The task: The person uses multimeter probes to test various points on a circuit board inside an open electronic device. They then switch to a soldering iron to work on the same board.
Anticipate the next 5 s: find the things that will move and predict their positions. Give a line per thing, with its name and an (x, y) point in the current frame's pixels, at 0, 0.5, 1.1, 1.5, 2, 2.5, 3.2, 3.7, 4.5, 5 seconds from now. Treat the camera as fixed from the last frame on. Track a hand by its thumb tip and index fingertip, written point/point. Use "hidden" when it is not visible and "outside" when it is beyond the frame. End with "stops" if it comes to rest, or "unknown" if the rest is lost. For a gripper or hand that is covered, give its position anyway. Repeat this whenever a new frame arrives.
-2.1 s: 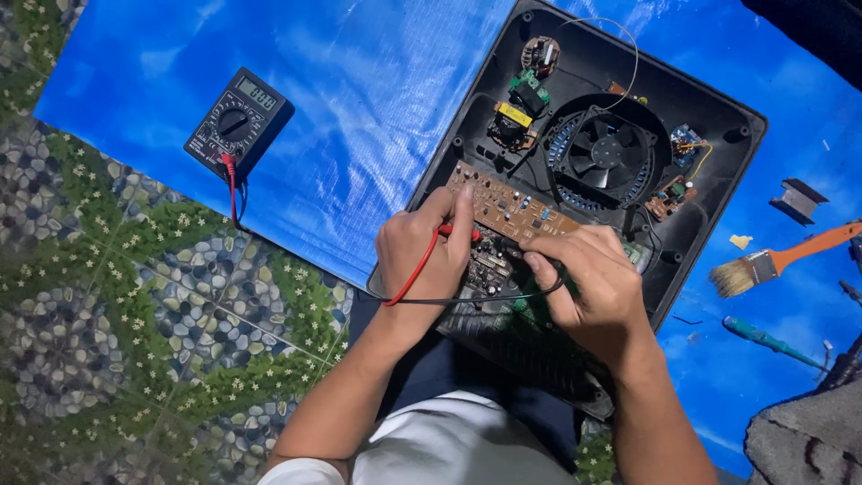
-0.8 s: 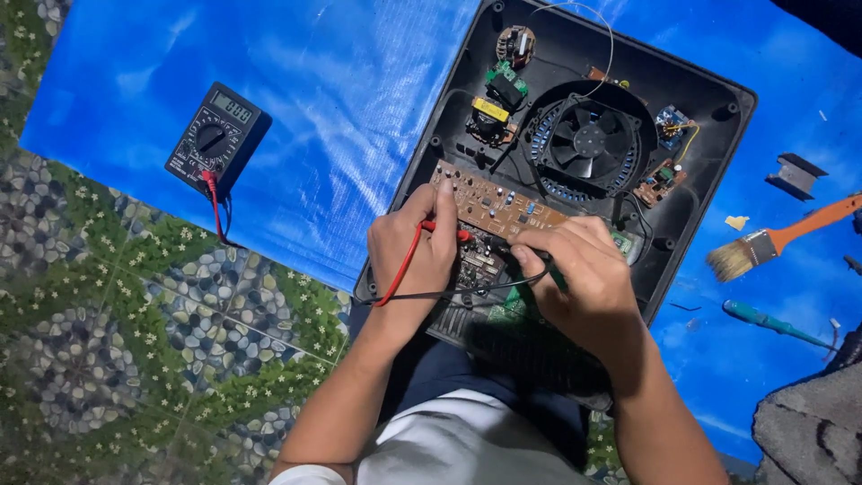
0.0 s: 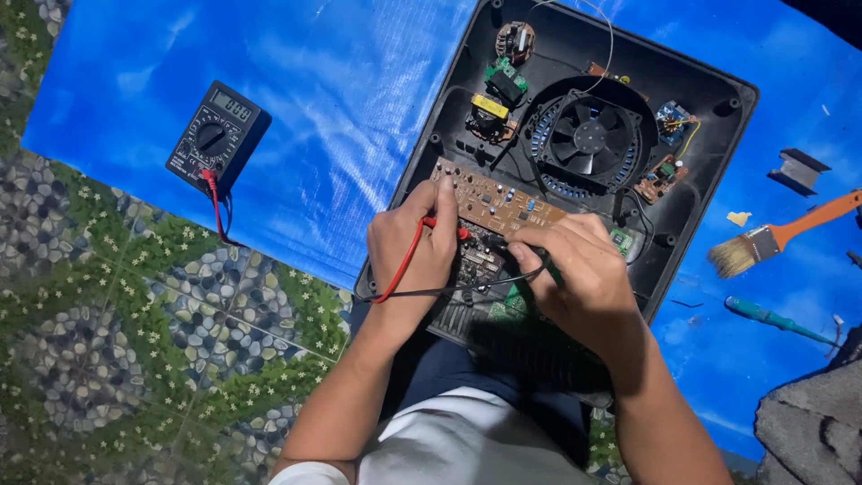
red multimeter probe: (443, 226) (445, 227) (452, 231) (450, 232) (457, 230) (454, 231) (457, 241) (468, 266) (550, 461) (475, 408)
black multimeter probe: (531, 251) (530, 251) (535, 252) (539, 253) (534, 252) (534, 249) (553, 255) (544, 250) (606, 436) (631, 475)
left hand: (447, 182)/(446, 232) (449, 181)/(449, 233) (459, 185)/(457, 238) (457, 187)/(456, 237) (473, 188)/(466, 236) (471, 191)/(459, 239) (475, 195)/(461, 250) (472, 224)/(470, 276) (571, 448)/(522, 472) (496, 399)/(484, 397)
right hand: (515, 246)/(508, 239) (512, 247)/(504, 239) (519, 245)/(511, 240) (521, 246)/(515, 247) (518, 246)/(513, 248) (519, 245)/(511, 243) (539, 246)/(528, 252) (555, 242)/(542, 252) (603, 475)/(615, 460) (615, 471)/(627, 472)

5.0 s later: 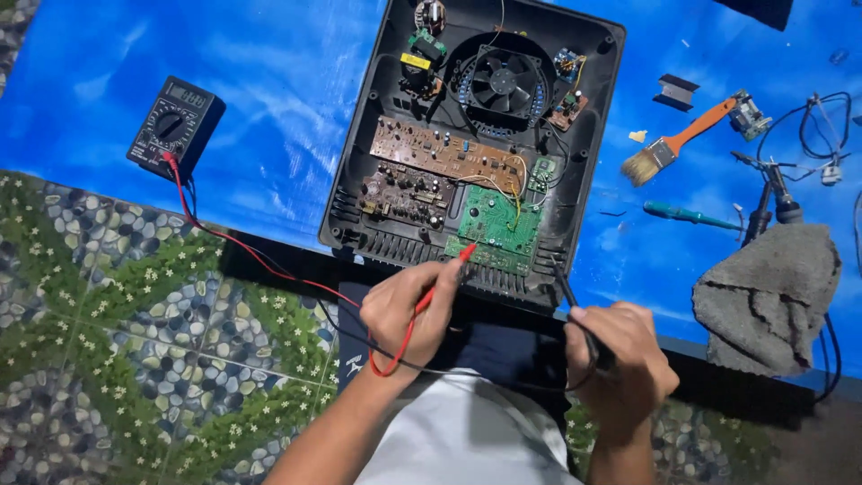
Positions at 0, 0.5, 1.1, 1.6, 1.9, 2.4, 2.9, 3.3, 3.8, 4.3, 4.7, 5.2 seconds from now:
red multimeter probe: (440, 282) (469, 275) (465, 262) (460, 262) (453, 261) (454, 260) (446, 259) (429, 272) (347, 277) (299, 265) (312, 251) (315, 246)
black multimeter probe: (583, 323) (601, 295) (568, 278) (571, 278) (563, 272) (559, 266) (567, 284) (560, 298) (499, 297) (466, 283) (421, 230) (404, 226)
left hand: (456, 267)/(447, 273) (486, 252)/(470, 277) (474, 236)/(472, 261) (471, 232)/(469, 261) (464, 233)/(460, 260) (467, 230)/(463, 259) (458, 231)/(445, 261) (435, 243)/(431, 271) (345, 245)/(356, 269) (288, 235)/(310, 265) (300, 217)/(318, 250) (303, 213)/(319, 242)
right hand: (571, 325)/(580, 321) (591, 292)/(592, 282) (578, 274)/(569, 271) (579, 273)/(568, 268) (571, 273)/(565, 268) (570, 269)/(564, 262) (570, 284)/(569, 279) (559, 293)/(555, 291) (499, 313)/(501, 301) (466, 294)/(467, 283) (436, 232)/(428, 228) (414, 231)/(406, 225)

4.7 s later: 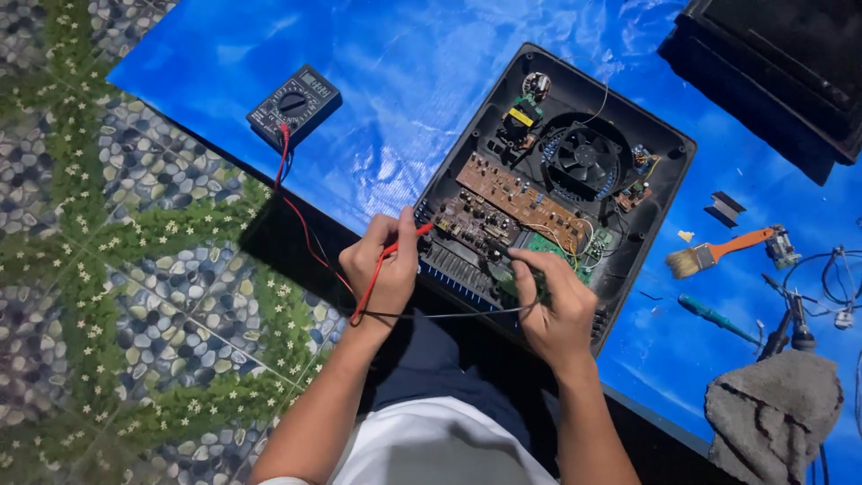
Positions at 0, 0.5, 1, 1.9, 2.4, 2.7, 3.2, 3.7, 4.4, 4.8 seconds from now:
red multimeter probe: (400, 244) (403, 240) (345, 232) (321, 262) (304, 237) (324, 210) (347, 162) (348, 175) stops
black multimeter probe: (506, 253) (493, 246) (402, 214) (325, 262) (317, 225) (340, 186) (366, 161) stops
left hand: (404, 212)/(406, 244) (407, 209)/(409, 238) (338, 198)/(352, 228) (290, 241)/(315, 258) (279, 216)/(314, 224) (283, 195)/(302, 186) (341, 177)/(352, 192) (278, 195)/(287, 212) (280, 219)/(287, 247) (244, 197)/(264, 226)
right hand: (520, 259)/(512, 253) (500, 253)/(493, 246) (386, 235)/(381, 220) (319, 291)/(299, 276) (311, 239)/(290, 214) (335, 204)/(324, 174) (385, 159)/(368, 146) (389, 156)/(380, 139) (349, 204)/(344, 178) (357, 207)/(346, 187)

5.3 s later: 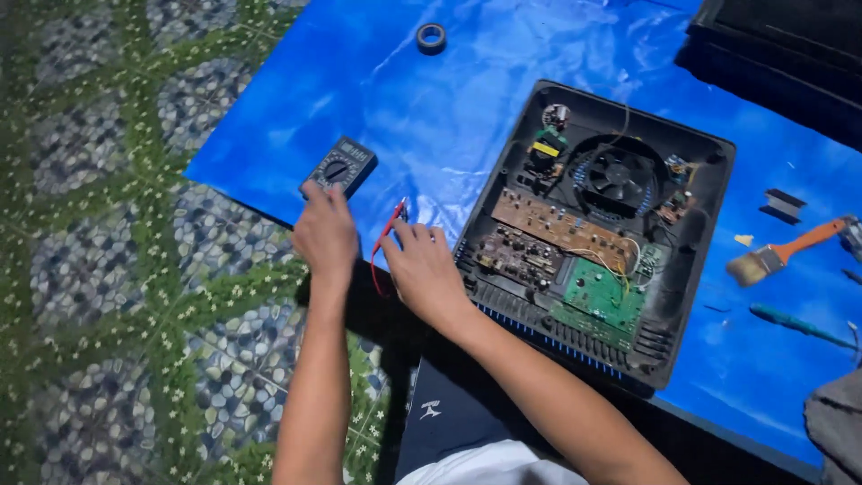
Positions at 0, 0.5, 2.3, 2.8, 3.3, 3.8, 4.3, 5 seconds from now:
gray cloth rag: (838, 424) (838, 424) (838, 424) outside outside (725, 346) (709, 324) (784, 335)
left hand: (336, 189)/(312, 191) (351, 155)/(328, 174) unknown
right hand: (397, 262)/(385, 243) (399, 265)/(389, 242) (656, 375)/(653, 365) outside outside (725, 372)/(744, 348) (713, 353)/(730, 325) outside

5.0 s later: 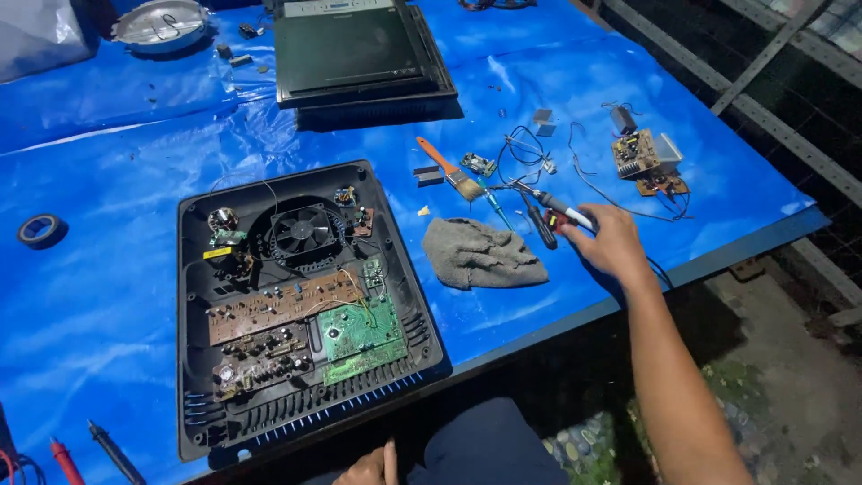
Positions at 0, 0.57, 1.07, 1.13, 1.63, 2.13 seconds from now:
soldering iron with white and gray handle: (568, 212) (599, 214) (659, 298) (640, 351) outside (451, 440)
left hand: (391, 441)/(391, 479) (394, 445)/(383, 481) (388, 451)/outside (379, 456)/(383, 484) outside (465, 478)/outside
right hand: (565, 226)/(578, 207) (612, 230)/(606, 206) (703, 328)/(701, 297) (689, 370)/(674, 344) (517, 483)/(503, 465) (521, 474)/(514, 450)

